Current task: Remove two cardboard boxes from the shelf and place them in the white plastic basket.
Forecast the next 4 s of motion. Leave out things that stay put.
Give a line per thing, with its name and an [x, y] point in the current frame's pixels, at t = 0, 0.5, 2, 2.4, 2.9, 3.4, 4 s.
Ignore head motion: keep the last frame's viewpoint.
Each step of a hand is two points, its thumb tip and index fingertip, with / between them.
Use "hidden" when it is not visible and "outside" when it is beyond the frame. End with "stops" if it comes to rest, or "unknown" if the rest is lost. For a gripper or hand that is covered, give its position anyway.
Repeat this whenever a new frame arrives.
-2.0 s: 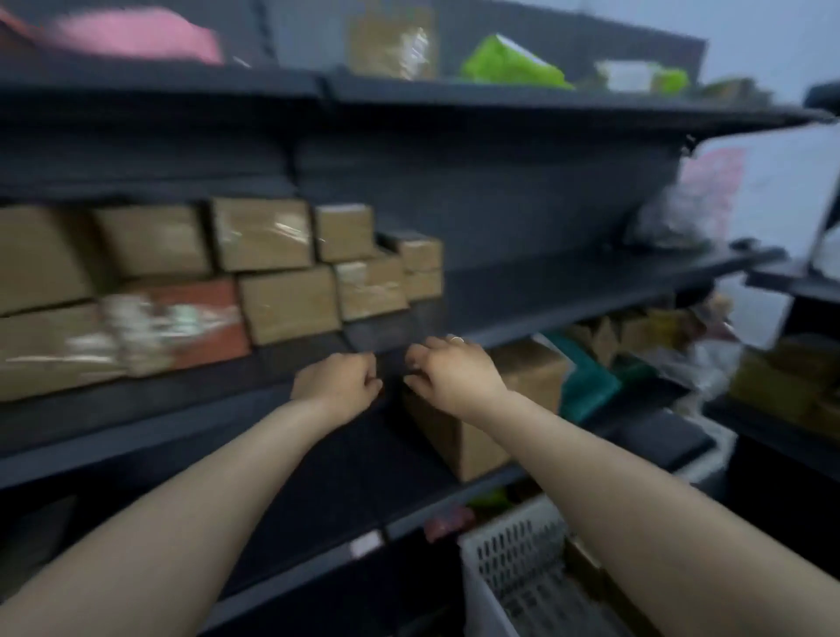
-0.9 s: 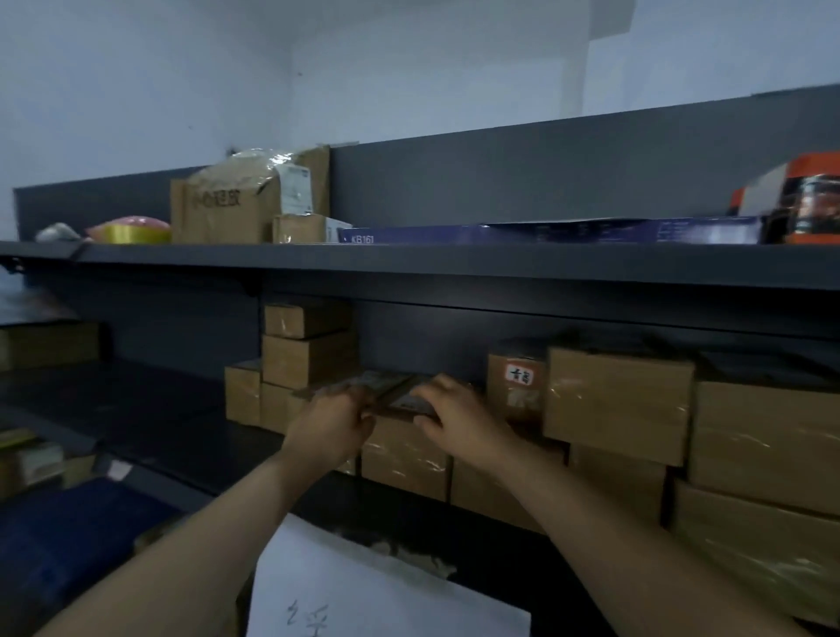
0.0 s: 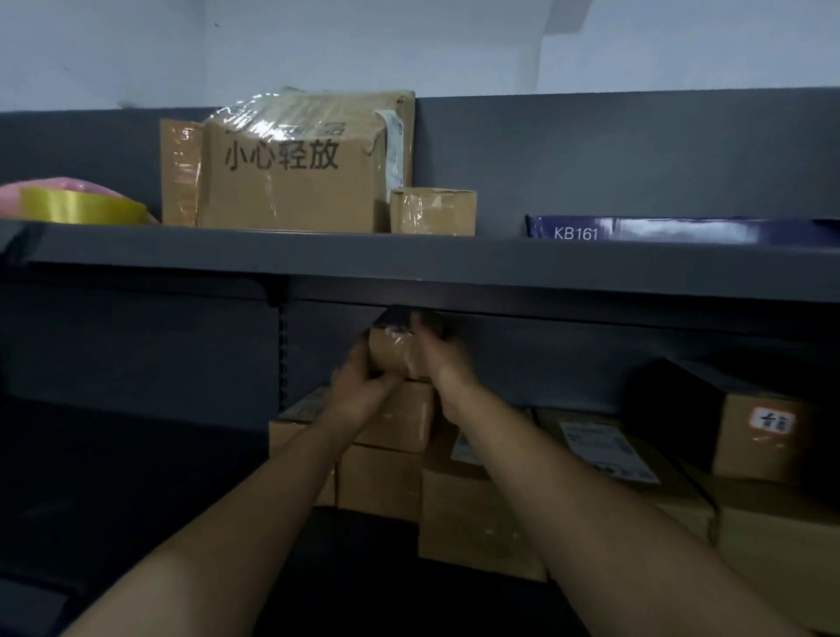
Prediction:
small narrow cardboard box with white label: [398, 347] [468, 352] outside hidden hidden hidden hidden
medium cardboard box with white label: [399, 414] [392, 400] [538, 483] outside hidden hidden hidden
left hand: [397, 367]/[375, 330] [381, 370]/[363, 375] [542, 541]/[458, 438] outside unknown
right hand: [408, 310]/[424, 328] [485, 340]/[491, 354] [806, 488]/[790, 465] unknown

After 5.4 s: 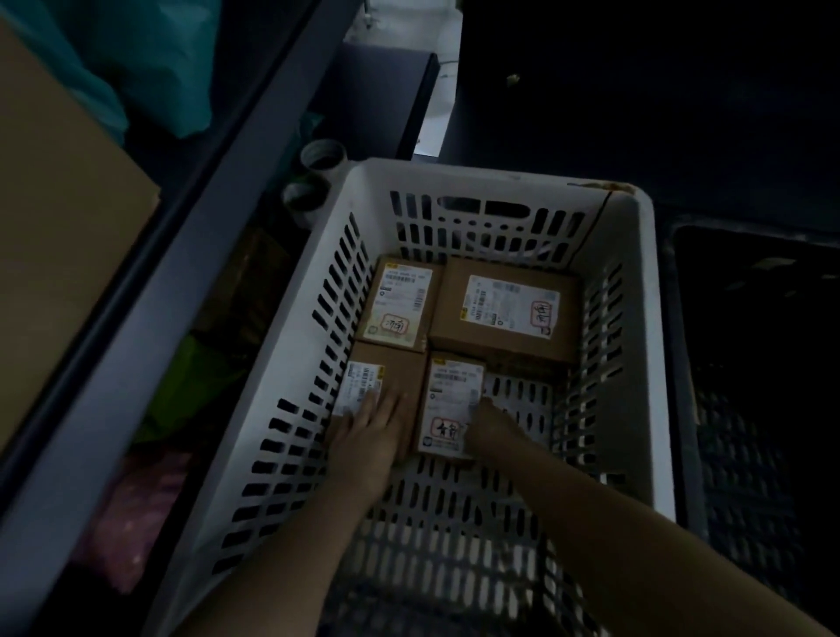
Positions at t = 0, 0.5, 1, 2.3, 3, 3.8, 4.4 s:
small narrow cardboard box with white label: [450, 406] [457, 410] [451, 404] outside outside outside outside
left hand: [373, 444]/[404, 382] [415, 459]/[429, 405] [417, 417]/[418, 386] outside outside outside outside
right hand: [467, 433]/[479, 406] [492, 432]/[489, 437] [433, 389]/[440, 398] outside outside outside outside

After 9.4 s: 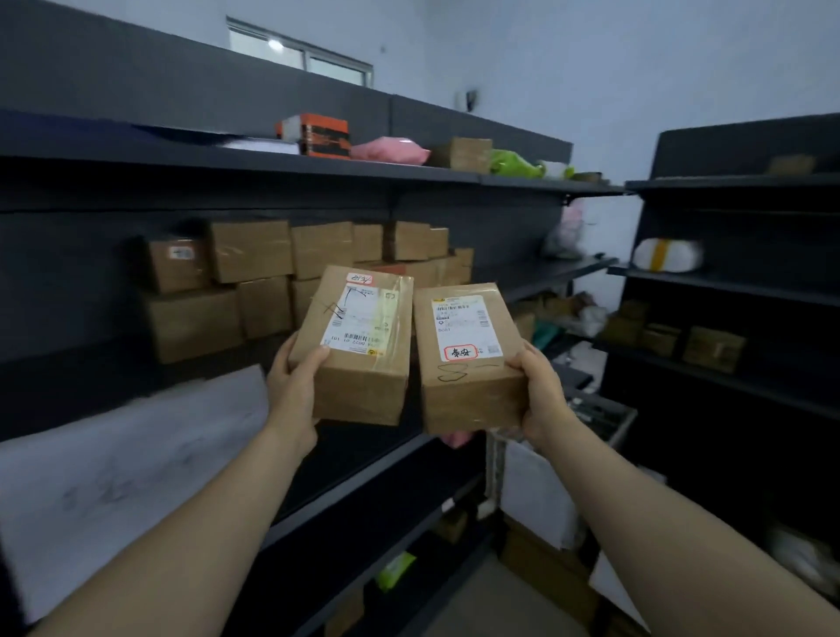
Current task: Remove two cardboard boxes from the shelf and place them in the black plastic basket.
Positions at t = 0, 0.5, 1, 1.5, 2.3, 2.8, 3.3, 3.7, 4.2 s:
large cardboard box with white and yellow-green label: [357, 344] [630, 360] [695, 350] [732, 359] [747, 366] [778, 407] [700, 387] [677, 409] [674, 405]
large cardboard box with white label and pen mark: [469, 357] [747, 377] [793, 373] [828, 379] [827, 383] outside [761, 447] [715, 476] [702, 479]
left hand: [327, 344]/[306, 326] [573, 339]/[571, 341] [672, 360]/[658, 348] [715, 360]/[698, 358] [733, 364]/[719, 365] [768, 396]/[751, 396] [693, 388]/[676, 385] [670, 411]/[651, 406] [666, 407]/[646, 402]
right hand: [506, 359]/[503, 340] [790, 374]/[794, 373] [828, 374]/[832, 375] outside outside outside [782, 439]/[789, 446] [731, 460]/[749, 480] [721, 463]/[735, 495]

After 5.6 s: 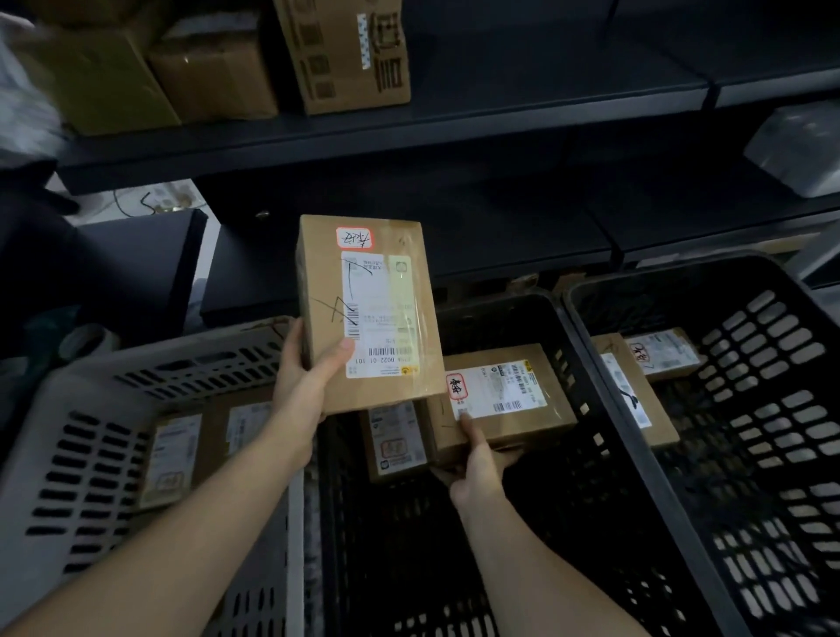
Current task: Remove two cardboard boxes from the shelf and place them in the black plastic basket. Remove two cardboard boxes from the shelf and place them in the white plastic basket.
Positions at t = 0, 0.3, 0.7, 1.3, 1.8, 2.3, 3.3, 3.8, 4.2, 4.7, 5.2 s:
large cardboard box with white and yellow-green label: [370, 313] [373, 310] [382, 312] [397, 321] [413, 342] [465, 446] [495, 499] [504, 512] [510, 504] [521, 548] hidden
large cardboard box with white label and pen mark: [496, 401] [498, 409] [491, 406] [486, 403] [493, 408] [530, 450] [530, 450] [530, 450] [530, 450] [530, 450] hidden
left hand: [349, 342]/[307, 312] [352, 338]/[308, 311] [364, 341]/[318, 312] [373, 349]/[337, 326] [385, 370]/[345, 345] [438, 461]/[413, 428] [472, 551]/[453, 518] [473, 556]/[464, 519] [470, 530]/[475, 509] [397, 554]/[395, 521] unknown
right hand: [452, 414]/[503, 434] [450, 422]/[523, 459] [445, 404]/[479, 432] [474, 413]/[483, 411] [482, 425]/[483, 424] [515, 355]/[488, 375] [549, 482]/[550, 480] [534, 513]/[559, 470] [552, 544]/[492, 494] [465, 499]/[452, 470] unknown

